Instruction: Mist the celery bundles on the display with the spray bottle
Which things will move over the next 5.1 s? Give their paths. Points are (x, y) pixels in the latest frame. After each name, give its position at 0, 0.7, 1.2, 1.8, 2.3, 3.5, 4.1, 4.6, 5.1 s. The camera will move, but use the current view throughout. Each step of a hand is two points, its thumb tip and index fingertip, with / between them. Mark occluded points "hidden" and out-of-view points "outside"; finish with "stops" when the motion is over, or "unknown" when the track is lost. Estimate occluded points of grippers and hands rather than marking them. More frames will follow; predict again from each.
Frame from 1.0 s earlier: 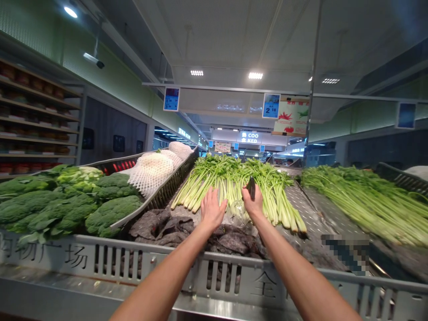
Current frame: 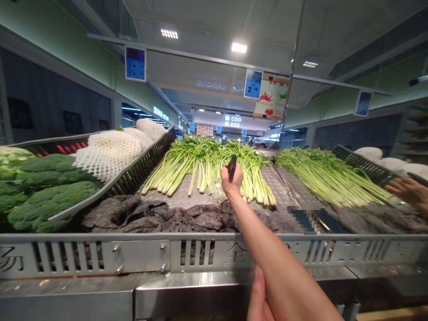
clear spray bottle with black trigger head: (226, 180) (241, 183) (238, 194) (260, 193) (261, 196) (254, 197) (253, 199) (242, 194) (241, 199)
left hand: (258, 261)/(290, 258) (211, 193)/(203, 176) (205, 186)/(208, 191) (212, 187)/(208, 177) (205, 184)/(202, 176) stops
right hand: (225, 167)/(225, 165) (239, 173)/(240, 170) (234, 183)/(234, 179) (258, 183)/(256, 182) (259, 183)/(260, 181) (253, 186)/(251, 182) (251, 187)/(250, 182) (241, 181)/(240, 178) (238, 186)/(237, 182)

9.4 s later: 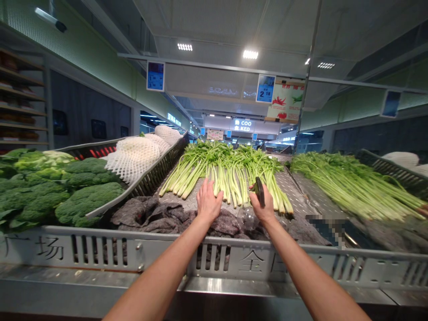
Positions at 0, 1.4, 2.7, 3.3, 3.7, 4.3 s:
clear spray bottle with black trigger head: (255, 205) (262, 204) (274, 205) (276, 204) (274, 205) (273, 206)
right hand: (252, 194)/(252, 188) (258, 192)/(259, 187) (271, 192)/(272, 185) (273, 192)/(274, 186) (272, 192)/(271, 189) (270, 193)/(270, 188)

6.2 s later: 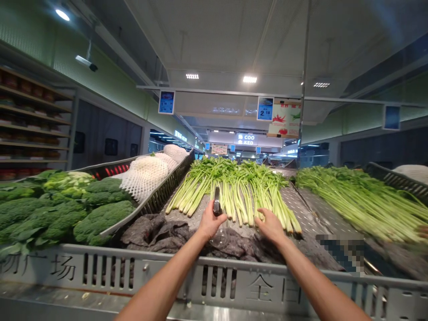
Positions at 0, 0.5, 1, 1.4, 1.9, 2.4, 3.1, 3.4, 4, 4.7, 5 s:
clear spray bottle with black trigger head: (217, 220) (190, 209) (197, 214) (196, 212) (195, 211) (202, 210) (210, 214) (219, 214) (221, 212) (224, 213) (227, 212)
left hand: (226, 214)/(221, 207) (198, 203)/(194, 193) (209, 206)/(205, 200) (207, 204)/(205, 198) (207, 203)/(203, 197) (212, 203)/(209, 199) (221, 207)/(219, 200) (229, 207)/(227, 200) (229, 206)/(228, 200) (234, 206)/(231, 199) (237, 204)/(235, 200)
right hand: (255, 217)/(255, 210) (253, 234)/(251, 231) (254, 233)/(252, 231) (255, 233)/(253, 232) (257, 231)/(255, 230) (267, 233)/(266, 231) (270, 229)/(268, 226) stops

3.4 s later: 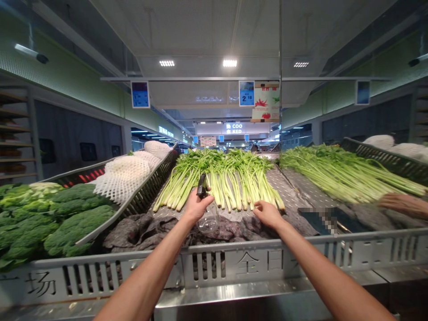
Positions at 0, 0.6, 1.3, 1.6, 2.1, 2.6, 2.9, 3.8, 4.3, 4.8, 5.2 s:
clear spray bottle with black trigger head: (203, 204) (205, 202) (209, 203) (212, 201) (217, 200) (218, 202) (220, 203) (234, 210) (246, 211) (271, 204) (276, 207)
left hand: (213, 197)/(211, 190) (213, 196)/(212, 190) (218, 195)/(216, 189) (220, 193)/(219, 188) (226, 192)/(224, 187) (227, 195)/(226, 190) (230, 197)/(226, 192) (237, 202)/(233, 189) (233, 201)/(225, 189) (214, 194)/(207, 186) (215, 195)/(208, 187)
right hand: (256, 210)/(254, 206) (256, 209)/(255, 205) (256, 209)/(255, 206) (256, 209)/(255, 206) (257, 208)/(255, 205) (256, 208)/(255, 205) (254, 206)/(252, 202) (228, 210)/(225, 189) (242, 200)/(240, 193) (265, 192)/(265, 188) (270, 194)/(269, 189)

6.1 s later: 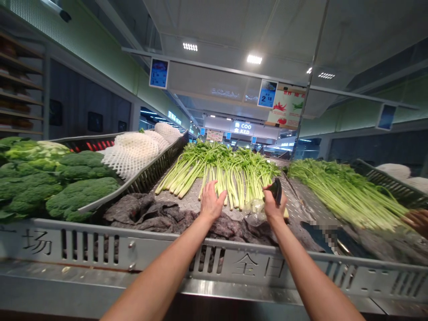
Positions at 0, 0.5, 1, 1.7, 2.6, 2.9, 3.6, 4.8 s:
clear spray bottle with black trigger head: (269, 201) (260, 209) (263, 208) (268, 165) (262, 166) (251, 171) (270, 201) (271, 206)
left hand: (223, 191)/(218, 182) (223, 191)/(218, 183) (225, 190)/(222, 182) (277, 252)/(326, 253) unknown
right hand: (266, 192)/(266, 188) (259, 197)/(257, 194) (261, 194)/(260, 189) (272, 150)/(275, 145) (269, 151)/(273, 145) (252, 159)/(256, 150) (269, 192)/(270, 187) (269, 194)/(269, 191)

